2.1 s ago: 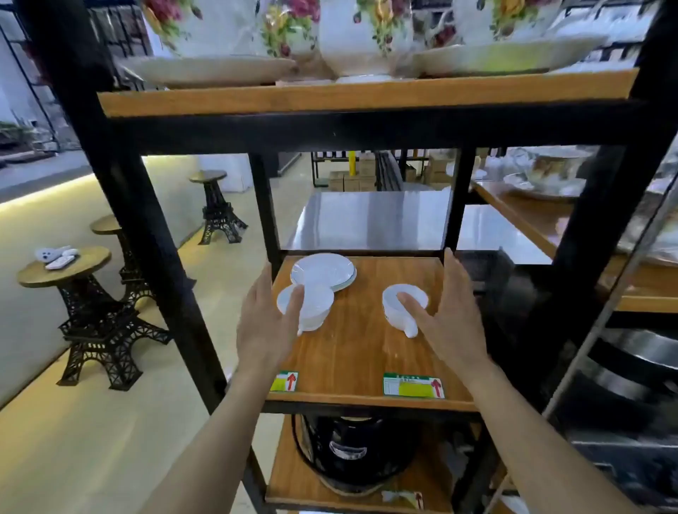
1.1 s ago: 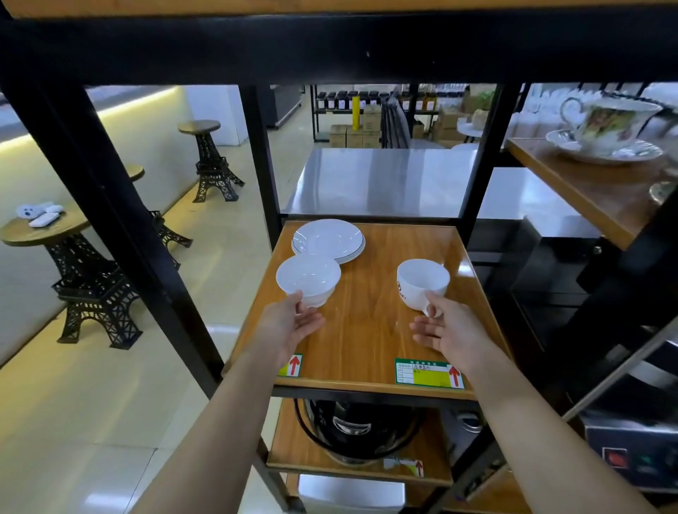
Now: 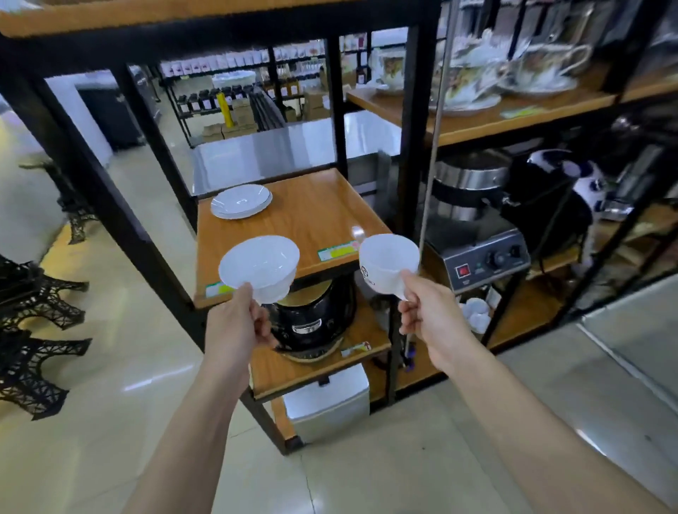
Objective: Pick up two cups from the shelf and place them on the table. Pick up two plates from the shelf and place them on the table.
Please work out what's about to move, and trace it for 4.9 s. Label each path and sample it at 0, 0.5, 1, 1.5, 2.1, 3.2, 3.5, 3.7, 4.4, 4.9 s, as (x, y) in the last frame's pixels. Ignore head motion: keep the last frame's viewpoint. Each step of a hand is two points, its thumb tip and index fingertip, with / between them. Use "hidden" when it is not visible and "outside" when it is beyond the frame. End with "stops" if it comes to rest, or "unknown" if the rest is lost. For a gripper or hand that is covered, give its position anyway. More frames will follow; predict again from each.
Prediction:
wide white teacup: (260, 268) (596, 324) outside outside outside outside outside outside hidden hidden
small white cup with dark print: (388, 264) outside hidden hidden hidden hidden hidden hidden hidden hidden
left hand: (248, 283)/(251, 314) (555, 322)/(574, 372) outside outside outside outside outside outside (525, 320)/(445, 268) (323, 223)/(278, 204)
right hand: (401, 272)/(406, 295) outside unknown

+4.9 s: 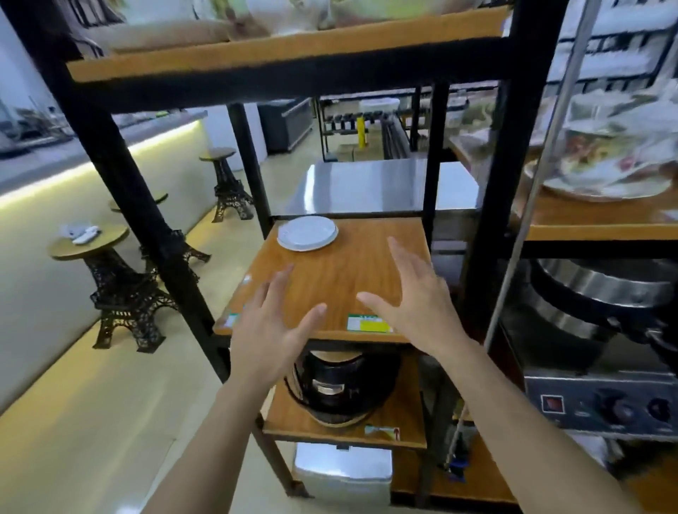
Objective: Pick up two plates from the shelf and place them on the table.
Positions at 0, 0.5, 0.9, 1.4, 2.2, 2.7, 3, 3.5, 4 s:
white saucer with dark rim: (307, 231) (307, 231) (307, 231) (308, 234) (311, 245) (323, 266) (339, 315) (438, 439) hidden
plain white plate: (308, 236) (308, 236) (308, 236) (308, 239) (310, 251) (321, 272) (337, 323) (430, 454) hidden
left hand: (323, 303)/(294, 262) (290, 233)/(271, 215) (268, 222)/(269, 236) (274, 223)/(276, 241) (290, 242)/(283, 241) (296, 258)/(290, 250) (306, 307)/(297, 295) (389, 406)/(384, 377) unknown
right hand: (357, 289)/(391, 230) (323, 232)/(355, 203) (323, 216)/(347, 230) (327, 216)/(335, 226) (322, 240)/(335, 234) (339, 258)/(356, 250) (363, 312)/(381, 299) (488, 478)/(527, 465) unknown

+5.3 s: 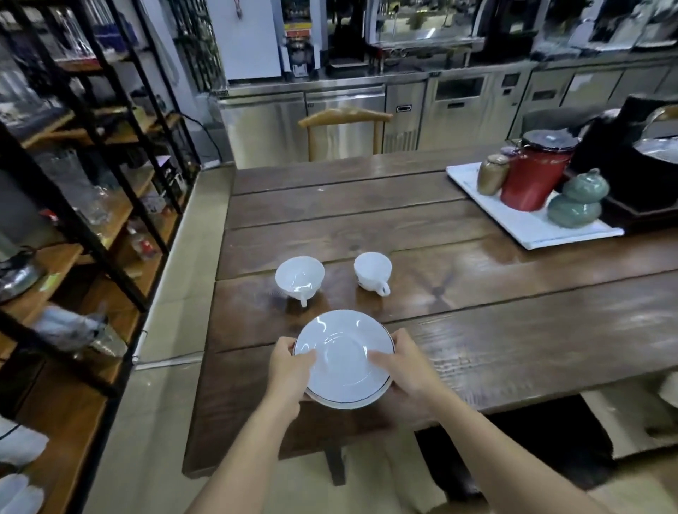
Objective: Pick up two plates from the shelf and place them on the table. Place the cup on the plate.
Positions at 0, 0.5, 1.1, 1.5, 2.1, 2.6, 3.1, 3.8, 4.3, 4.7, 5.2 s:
small white cup with dark print: (373, 272) (373, 272) (373, 272) (373, 272) (373, 272) (373, 272) (373, 272) (384, 260) (448, 284) (460, 303) (457, 305)
white saucer with dark rim: (344, 356) (341, 339) (338, 340) (353, 323) (447, 312) (459, 317) stops
plain white plate: (345, 365) (341, 348) stops
left hand: (311, 349)/(307, 344) (310, 340)/(309, 337) (308, 337)/(294, 344) (320, 321)/(313, 337) (409, 308)/(404, 321) (418, 317)/(417, 327) (350, 257)/(345, 264) (368, 244)/(372, 252) (432, 264)/(434, 277) (447, 281)/(444, 293) (367, 241)/(372, 255)
right hand: (367, 350)/(380, 346) (361, 335)/(371, 331) (365, 334)/(381, 336) (382, 317)/(394, 329) (475, 307)/(483, 319) (484, 310)/(497, 321) (406, 246)/(407, 249) (397, 240)/(391, 250) (467, 264)/(460, 280) (481, 284)/(469, 300) (436, 249)/(437, 261)

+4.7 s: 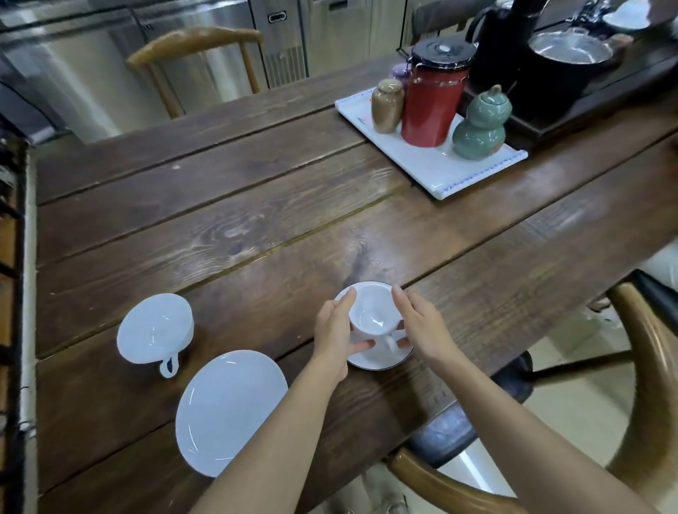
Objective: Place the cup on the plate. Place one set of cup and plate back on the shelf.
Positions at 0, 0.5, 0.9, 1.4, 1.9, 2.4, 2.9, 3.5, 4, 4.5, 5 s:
wide white teacup: (156, 331) (156, 331) (156, 331) (167, 332) (216, 392) (225, 405) (228, 405) outside hidden hidden hidden
plain white plate: (230, 411) (230, 411) (230, 411) (230, 411) (230, 411) (230, 411) (239, 419) outside hidden hidden hidden
left hand: (353, 288)/(354, 299) (231, 270)/(244, 286) (100, 331)/(100, 337) (117, 321)/(137, 320) (176, 371)/(191, 371) (171, 390)/(173, 398) (198, 405)/(192, 419) outside unknown
right hand: (393, 283)/(384, 303) (329, 253)/(336, 262) (182, 296)/(205, 292) (185, 299)/(193, 308) (232, 350)/(244, 366) (246, 351)/(258, 359) (240, 371)/(265, 367) (79, 511)/(124, 480) unknown

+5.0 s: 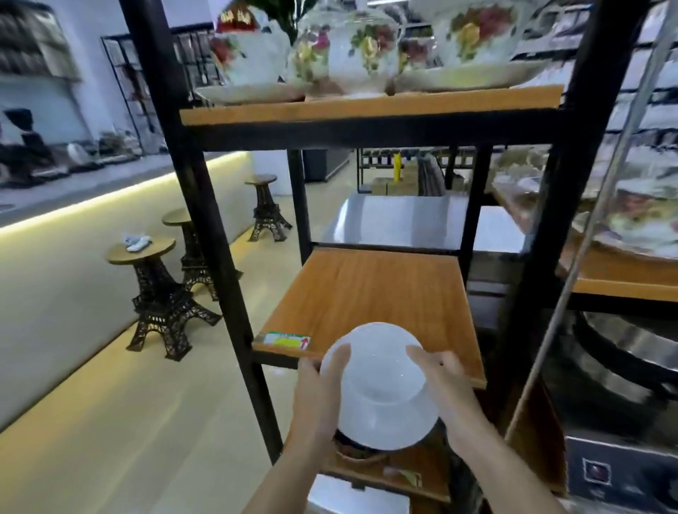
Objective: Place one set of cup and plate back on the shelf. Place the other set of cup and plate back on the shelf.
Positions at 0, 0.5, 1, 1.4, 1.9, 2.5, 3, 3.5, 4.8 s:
wide white teacup: (381, 366) (324, 276) (325, 270) stops
plain white plate: (380, 392) (325, 295) (326, 286) stops
left hand: (352, 338)/(341, 353) (305, 269)/(297, 286) (306, 259)/(305, 283) (302, 259)/(288, 262) (337, 299)/(319, 273) (459, 500)/(434, 396) unknown
right hand: (409, 343)/(417, 350) (342, 268)/(344, 280) (340, 262)/(345, 278) (345, 252)/(371, 250) (359, 318)/(386, 270) outside/(573, 435) unknown

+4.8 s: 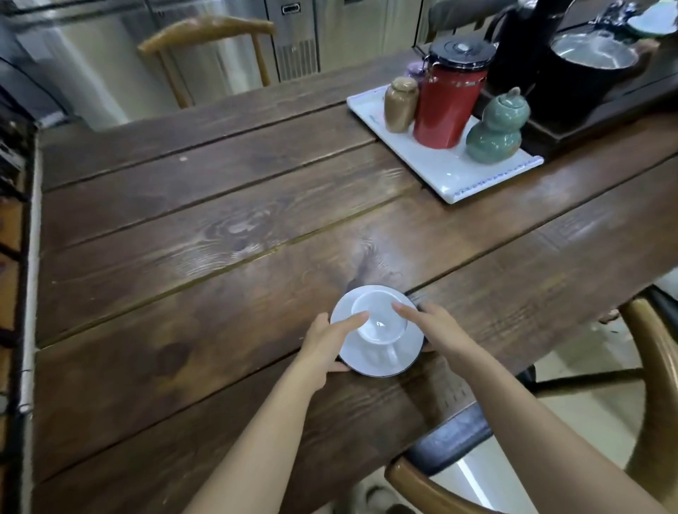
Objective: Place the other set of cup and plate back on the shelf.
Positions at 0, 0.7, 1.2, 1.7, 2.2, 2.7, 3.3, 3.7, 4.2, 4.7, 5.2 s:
small white cup with dark print: (379, 319) (269, 432) hidden hidden hidden hidden hidden hidden hidden hidden hidden
white saucer with dark rim: (377, 333) (281, 438) hidden hidden hidden hidden hidden hidden hidden hidden hidden
left hand: (367, 311)/(345, 315) (249, 432)/(225, 418) unknown
right hand: (390, 302)/(400, 318) (278, 374)/(303, 359) unknown

